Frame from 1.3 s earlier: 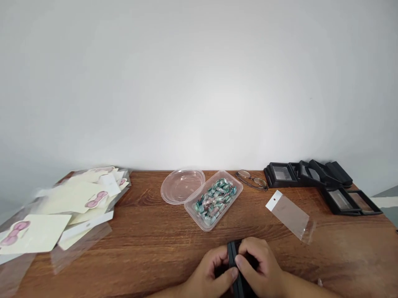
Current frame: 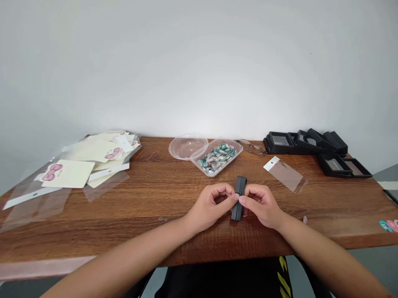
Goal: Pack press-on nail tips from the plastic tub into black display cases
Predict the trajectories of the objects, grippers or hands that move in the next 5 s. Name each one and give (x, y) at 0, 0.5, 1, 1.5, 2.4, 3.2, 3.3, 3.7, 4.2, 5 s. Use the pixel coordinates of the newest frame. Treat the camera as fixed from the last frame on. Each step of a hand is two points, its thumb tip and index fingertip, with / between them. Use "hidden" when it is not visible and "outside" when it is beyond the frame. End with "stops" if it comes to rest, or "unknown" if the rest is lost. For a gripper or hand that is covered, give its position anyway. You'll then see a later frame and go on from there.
black hinged display case: (239, 199) (236, 205) (236, 200) (239, 193) outside outside outside outside outside outside
left hand: (244, 196)/(232, 204) (241, 199)/(229, 210) (240, 215)/(232, 208) (243, 219)/(240, 208) outside unknown
right hand: (237, 198)/(247, 208) (235, 202)/(245, 213) (238, 201)/(243, 215) (243, 184)/(248, 198) outside outside outside outside outside outside

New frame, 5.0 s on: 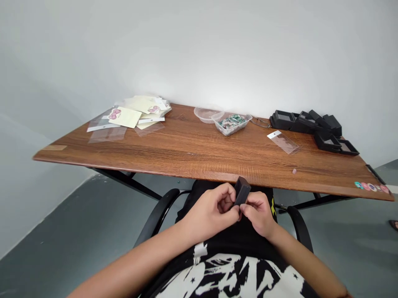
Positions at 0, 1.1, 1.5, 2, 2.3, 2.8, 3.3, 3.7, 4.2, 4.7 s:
black hinged display case: (241, 194) (238, 196) (239, 197) (239, 198) (243, 188) (245, 143) (246, 142) (247, 144) (248, 149) (242, 150)
left hand: (238, 211)/(231, 207) (237, 216)/(233, 218) (236, 216)/(235, 213) (231, 218)/(235, 213) (235, 208)/(238, 203) (243, 159)/(244, 152) (244, 156)/(244, 151) (244, 161)/(244, 155) (242, 157)/(242, 151) (227, 145)/(225, 146)
right hand: (239, 206)/(243, 219) (242, 215)/(241, 212) (240, 213)/(240, 212) (239, 215)/(240, 214) (241, 204)/(240, 203) (247, 156)/(246, 155) (246, 153)/(248, 153) (247, 158)/(250, 155) (251, 156)/(252, 151) (264, 146)/(261, 143)

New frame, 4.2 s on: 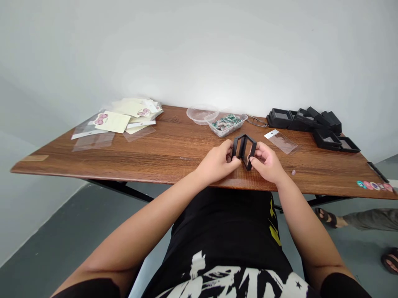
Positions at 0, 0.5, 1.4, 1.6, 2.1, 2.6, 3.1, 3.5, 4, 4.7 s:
black hinged display case: (244, 151) (238, 152) (247, 151) (247, 146) (246, 135) stops
left hand: (238, 160)/(237, 154) (221, 148)/(219, 149) (241, 175)/(248, 155) (246, 177)/(251, 155) (254, 169)/(257, 153) unknown
right hand: (247, 160)/(249, 154) (260, 147)/(258, 144) (254, 137)/(245, 129) (257, 126)/(249, 125) (224, 113)/(221, 111) (221, 121)/(220, 122) (220, 115)/(224, 114) (221, 116)/(222, 111) (223, 106)/(221, 104) (232, 111)/(224, 108)

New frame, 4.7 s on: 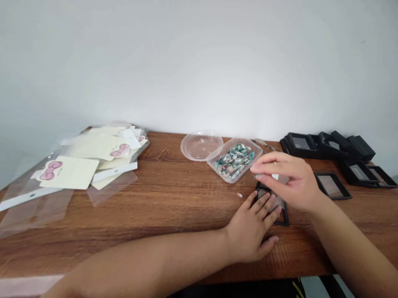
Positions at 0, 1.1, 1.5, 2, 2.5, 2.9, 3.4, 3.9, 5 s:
green patterned nail tip: (257, 177) (287, 198) (281, 201) (271, 202) (268, 193) (267, 193) (260, 200) (256, 197) (251, 192)
left hand: (281, 239)/(280, 207) (279, 229)/(275, 212) (282, 214)/(274, 201) (278, 212)/(270, 192) (270, 199)/(271, 187) (268, 201)/(250, 202) (263, 205)/(255, 204) (257, 199)/(257, 194) (260, 220)/(255, 221)
right hand: (260, 173)/(249, 173) (284, 191)/(281, 193) (280, 197)/(275, 196) (275, 198)/(265, 197) (273, 194)/(264, 194) (276, 189)/(269, 180) (286, 178)/(283, 171) (279, 184)/(274, 180) (258, 196)/(254, 189)

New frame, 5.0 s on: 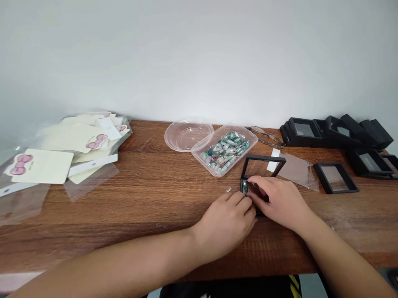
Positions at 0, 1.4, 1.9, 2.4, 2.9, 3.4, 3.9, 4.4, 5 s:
green patterned nail tip: hidden hidden (246, 123) (239, 131) (295, 134) (260, 196) (254, 193) (253, 193) (256, 191)
left hand: (253, 217)/(247, 218) (261, 221)/(254, 216) (261, 224)/(253, 217) (262, 225)/(253, 217) (261, 223)/(253, 216) (260, 221)/(253, 216) (252, 218)/(255, 216) (253, 217)/(254, 218) (257, 220)/(255, 215)
right hand: (252, 191)/(248, 183) (243, 140)/(243, 141) (245, 122)/(248, 118) (241, 130)/(244, 130) (305, 138)/(303, 144) (260, 194)/(267, 202) (256, 197)/(254, 191) (254, 197)/(251, 185) (261, 193)/(254, 187)

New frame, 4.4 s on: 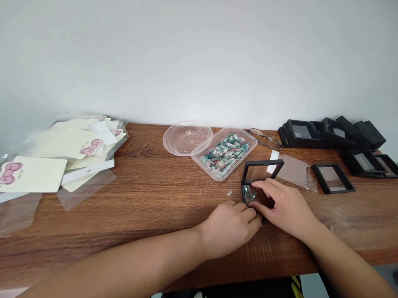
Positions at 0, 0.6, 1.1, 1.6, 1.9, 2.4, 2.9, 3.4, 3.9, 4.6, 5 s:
green patterned nail tip: (246, 191) (246, 191) (246, 183) hidden hidden hidden (252, 187) stops
green patterned nail tip: (253, 195) (257, 194) (254, 187) stops
dark green glossy nail tip: hidden hidden hidden hidden hidden hidden hidden hidden (236, 133) (250, 137) (319, 226)
left hand: (254, 219)/(255, 220) (258, 222)/(257, 217) (259, 217)/(251, 198) (256, 214)/(255, 201) (254, 213)/(256, 202) (255, 212)/(258, 201) (266, 227)/(259, 220) (267, 240)/(259, 231) (269, 241)/(261, 231) (265, 239)/(259, 230) (271, 244)/(268, 235)
right hand: (255, 200)/(252, 187) (261, 195)/(254, 189) (264, 191)/(251, 183) (262, 189)/(252, 182) (262, 189)/(251, 183) (262, 190)/(253, 181) (283, 196)/(281, 194) (238, 138)/(233, 139) (240, 129)/(237, 131) (251, 132)/(245, 134) (298, 221)/(299, 213)

